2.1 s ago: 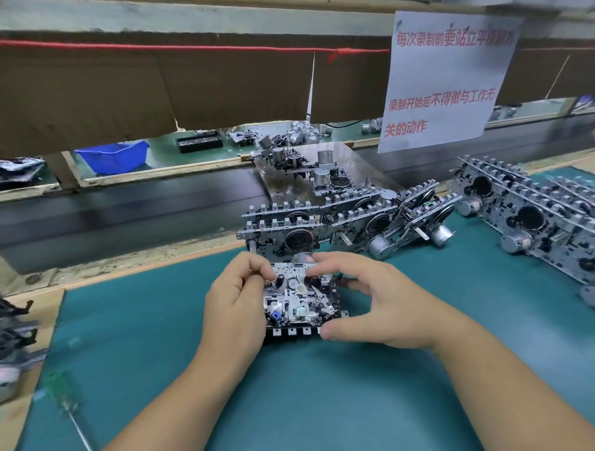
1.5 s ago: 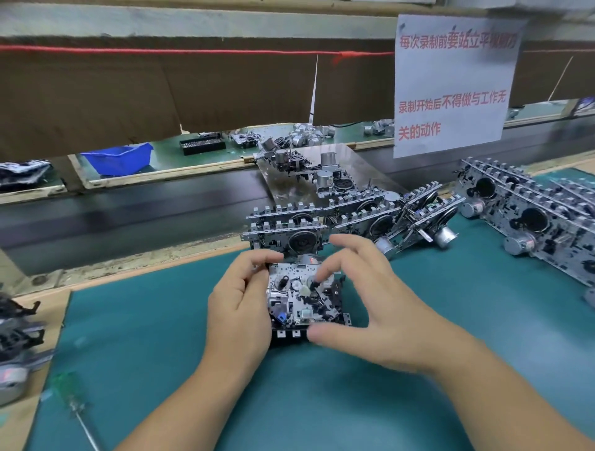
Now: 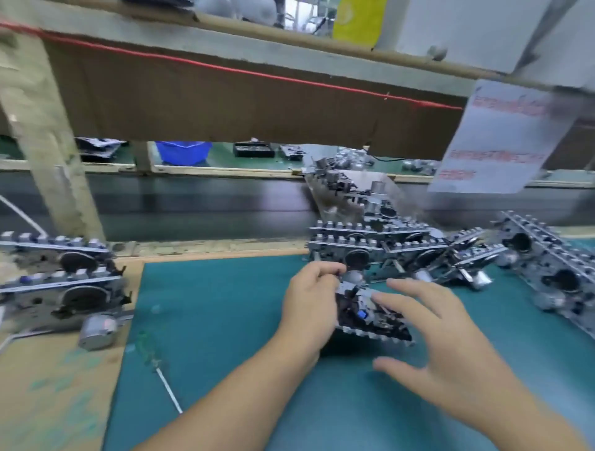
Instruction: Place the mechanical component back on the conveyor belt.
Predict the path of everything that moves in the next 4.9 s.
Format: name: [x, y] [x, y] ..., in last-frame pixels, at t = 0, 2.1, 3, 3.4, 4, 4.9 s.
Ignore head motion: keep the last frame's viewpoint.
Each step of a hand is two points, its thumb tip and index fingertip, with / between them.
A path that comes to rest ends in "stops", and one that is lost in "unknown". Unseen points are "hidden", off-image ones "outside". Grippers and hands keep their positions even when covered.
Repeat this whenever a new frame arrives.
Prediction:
metal cassette mechanism: hidden [316, 168] hidden hidden hidden [385, 315]

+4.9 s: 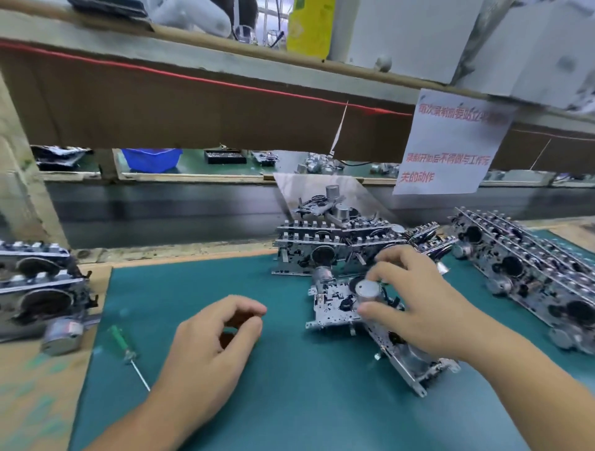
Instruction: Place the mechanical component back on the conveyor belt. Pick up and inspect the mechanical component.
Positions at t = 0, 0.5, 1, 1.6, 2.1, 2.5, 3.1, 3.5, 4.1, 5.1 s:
metal cassette mechanism: [344, 303] [258, 337] [243, 341] [253, 323] [260, 314] [256, 320] [257, 327] stops
metal cassette mechanism with round motor: [412, 355] [405, 343] stops
left hand: [266, 322]/[267, 306] [237, 287]/[236, 286] [235, 279]/[235, 297] [230, 300]/[228, 278] [241, 296]/[258, 319] [236, 281]/[239, 260] [229, 293]/[235, 278] [229, 301]/[236, 282] [223, 298]/[225, 271] [230, 304]/[254, 305]
right hand: [354, 309]/[363, 291] [244, 362]/[261, 272] [215, 398]/[231, 291] [232, 389]/[264, 257] [242, 366]/[271, 258] [239, 371]/[258, 264] [247, 389]/[257, 262] [255, 391]/[257, 267] [273, 385]/[273, 263] [264, 351]/[279, 348]

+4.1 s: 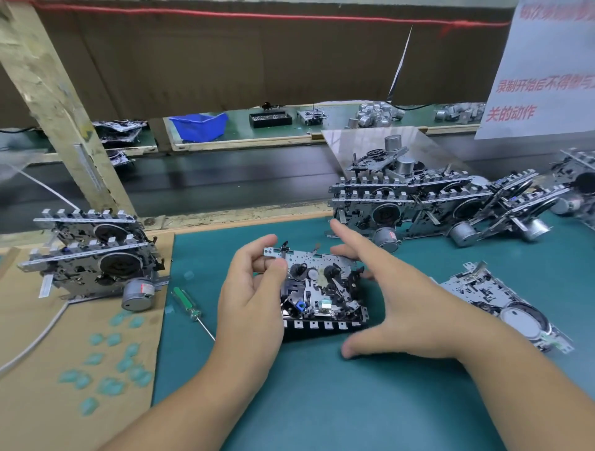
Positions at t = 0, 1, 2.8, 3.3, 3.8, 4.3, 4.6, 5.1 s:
left hand: [280, 261]/[280, 233] [288, 267]/[314, 269] [293, 261]/[293, 236] [299, 272]/[303, 247] [277, 283]/[315, 292] [277, 283]/[317, 291] [280, 285]/[321, 299] [287, 266]/[300, 233]
right hand: [338, 352]/[332, 223] [328, 317]/[343, 315] [301, 366]/[300, 233] [297, 345]/[308, 233] [317, 344]/[327, 229] [314, 343]/[322, 232] [311, 347]/[320, 230] [307, 353]/[312, 247]

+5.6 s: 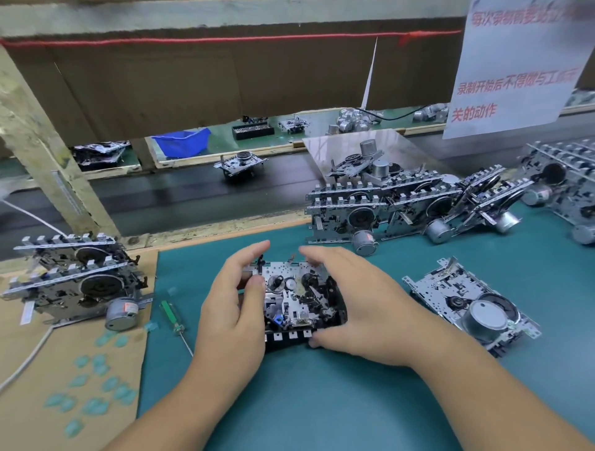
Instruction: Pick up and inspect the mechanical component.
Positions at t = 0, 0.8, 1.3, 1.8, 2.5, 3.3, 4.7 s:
metal cassette mechanism: [296, 299] [292, 302] [292, 300] [429, 172] outside outside hidden
metal cassette mechanism: [355, 164] [355, 164] [355, 164] [355, 164] [355, 164] [355, 164] [337, 134]
left hand: [256, 278]/[269, 245] [256, 284]/[289, 272] [247, 282]/[265, 279] [258, 269]/[272, 265] [585, 228]/[565, 228] [557, 265]/[549, 251] [288, 204]/[287, 203]
right hand: [307, 345]/[294, 248] [328, 323]/[319, 289] [303, 349]/[297, 288] [434, 195]/[439, 164] outside outside [350, 116]/[334, 100]

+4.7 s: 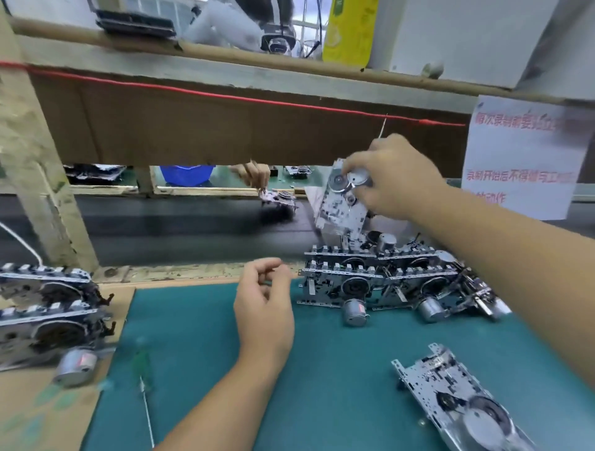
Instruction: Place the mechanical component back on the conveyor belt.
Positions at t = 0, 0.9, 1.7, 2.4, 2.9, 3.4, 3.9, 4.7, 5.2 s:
metal cassette mechanism: [342, 200] [300, 354] [282, 372] [300, 353] stops
left hand: [284, 264]/[283, 263] [283, 318]/[287, 313] [274, 312]/[269, 335] [267, 312]/[296, 351] [272, 315]/[290, 353] [274, 313]/[297, 352] [277, 318]/[296, 353] [279, 320]/[301, 350] [280, 319]/[299, 329]
right hand: [357, 185]/[343, 167] [267, 425]/[300, 294] [248, 418]/[275, 332] [283, 411]/[307, 292] [283, 406]/[304, 294] stops

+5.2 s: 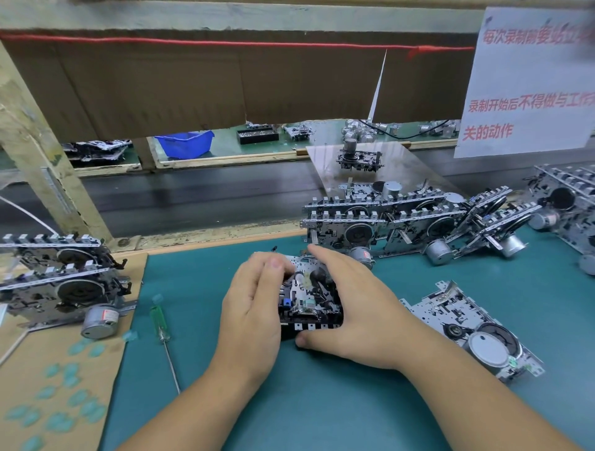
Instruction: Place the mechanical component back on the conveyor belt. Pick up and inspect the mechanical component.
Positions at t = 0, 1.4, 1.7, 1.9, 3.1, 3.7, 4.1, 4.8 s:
metal cassette mechanism: [305, 293] [301, 298] [298, 298] [298, 297] [309, 301] [311, 304] [313, 306] outside
left hand: [278, 260]/[299, 270] [265, 261]/[278, 252] [262, 267]/[276, 258] [264, 261]/[272, 252] [273, 285]/[295, 284] unknown
right hand: [295, 343]/[307, 241] [306, 340]/[311, 243] [320, 338]/[314, 239] [326, 339]/[308, 249] [311, 309]/[337, 327] [161, 324]/[170, 324] [341, 370]/[345, 275] outside

